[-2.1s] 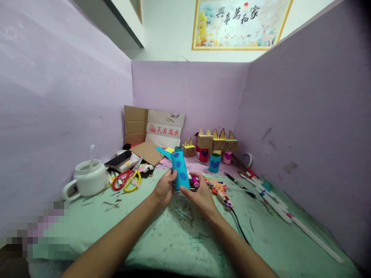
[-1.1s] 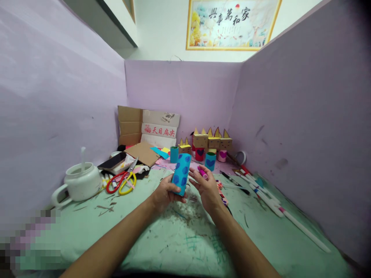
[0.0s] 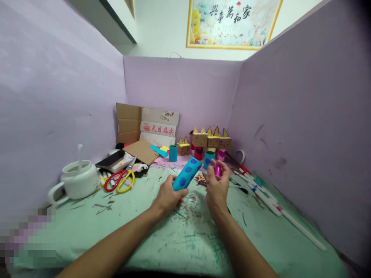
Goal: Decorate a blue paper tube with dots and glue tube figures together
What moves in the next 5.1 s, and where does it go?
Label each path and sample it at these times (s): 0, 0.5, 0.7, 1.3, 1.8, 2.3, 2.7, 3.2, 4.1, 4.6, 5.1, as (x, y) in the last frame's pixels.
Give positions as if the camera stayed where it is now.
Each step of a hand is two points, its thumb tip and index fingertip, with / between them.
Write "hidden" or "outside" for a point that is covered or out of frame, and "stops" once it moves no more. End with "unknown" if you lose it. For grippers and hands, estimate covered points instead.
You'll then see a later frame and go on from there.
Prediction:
blue paper tube with purple dots: (187, 175) (190, 187) (180, 177) stops
pink marker: (218, 171) (207, 168) (217, 170) (197, 179) (196, 180) stops
left hand: (190, 191)/(182, 182) (194, 206)/(194, 194) (189, 194)/(184, 186) (189, 194)/(187, 184) (190, 194)/(190, 183) (190, 194)/(191, 182) (190, 194)/(191, 182) (187, 192)/(187, 182) (185, 196)/(189, 185) stops
right hand: (208, 166)/(214, 162) (197, 169)/(206, 160) (213, 166)/(210, 165) (193, 175)/(189, 180) (191, 176)/(188, 181) stops

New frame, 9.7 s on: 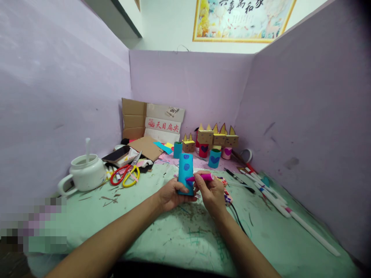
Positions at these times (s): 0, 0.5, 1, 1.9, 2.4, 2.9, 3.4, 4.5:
pink marker: (201, 178) (200, 178) (204, 177) (202, 177) (203, 177) (202, 177) (209, 176) (202, 177)
right hand: (195, 175)/(193, 179) (195, 175)/(193, 178) (198, 173)/(196, 176) (197, 173)/(194, 177) (198, 172)/(195, 178) (197, 173)/(194, 177) (205, 171)/(201, 176) (197, 174)/(194, 177)

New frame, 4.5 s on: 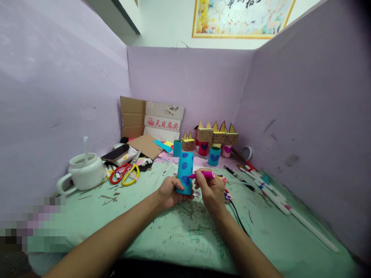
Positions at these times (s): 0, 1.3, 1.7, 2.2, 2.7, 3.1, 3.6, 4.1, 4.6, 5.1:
blue paper tube with purple dots: (185, 173) (185, 173) (186, 174) (187, 174) (187, 174) (185, 173) (188, 175) (201, 172) (193, 170) (190, 171)
pink marker: (202, 175) (203, 176) (202, 176) (201, 176) (199, 176) (218, 169) (206, 166) (219, 167) (211, 166) (215, 167)
left hand: (183, 189)/(192, 181) (184, 189)/(192, 181) (185, 191)/(192, 181) (186, 192)/(192, 183) (187, 191)/(192, 183) (185, 189)/(189, 182) (181, 190)/(189, 181) (196, 191)/(195, 178) stops
right hand: (196, 172)/(194, 176) (197, 172)/(194, 177) (197, 172)/(194, 176) (196, 173)/(193, 177) (194, 173)/(192, 178) (216, 165)/(211, 164) (201, 166)/(203, 160) (207, 162)/(210, 160) (203, 163)/(207, 159) (210, 163)/(208, 160)

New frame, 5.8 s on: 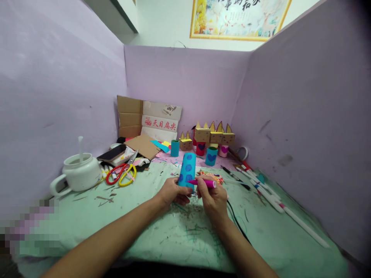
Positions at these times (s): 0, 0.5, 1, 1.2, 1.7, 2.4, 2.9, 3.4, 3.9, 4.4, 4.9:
right hand: (198, 179)/(194, 182) (196, 179)/(192, 182) (198, 177)/(194, 181) (201, 176)/(196, 182) (204, 174)/(199, 182) (199, 177)/(194, 181) (197, 177)/(193, 181) (201, 176)/(196, 181) stops

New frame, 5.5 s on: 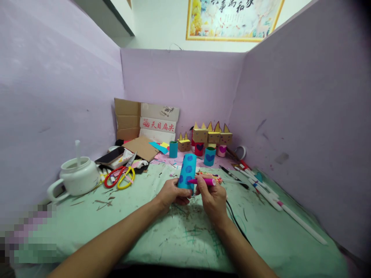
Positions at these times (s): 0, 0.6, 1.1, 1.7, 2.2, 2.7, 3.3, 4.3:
blue paper tube with purple dots: (187, 173) (187, 173) (185, 171) (191, 174) (185, 170) (186, 171) (166, 142) hidden
pink marker: (202, 181) (204, 182) (217, 176) (223, 168) (214, 171) (214, 169) (236, 140) (238, 155)
left hand: (194, 192)/(191, 188) (194, 192)/(190, 187) (192, 190)/(188, 185) (181, 189)/(183, 175) (176, 176)/(172, 159) (177, 179)/(174, 164) (163, 149)/(161, 147) unknown
right hand: (198, 177)/(194, 180) (199, 177)/(195, 182) (213, 171)/(209, 169) (212, 165)/(217, 159) (203, 172)/(206, 166) (203, 172)/(208, 165) (225, 144)/(232, 136) (225, 158)/(231, 150)

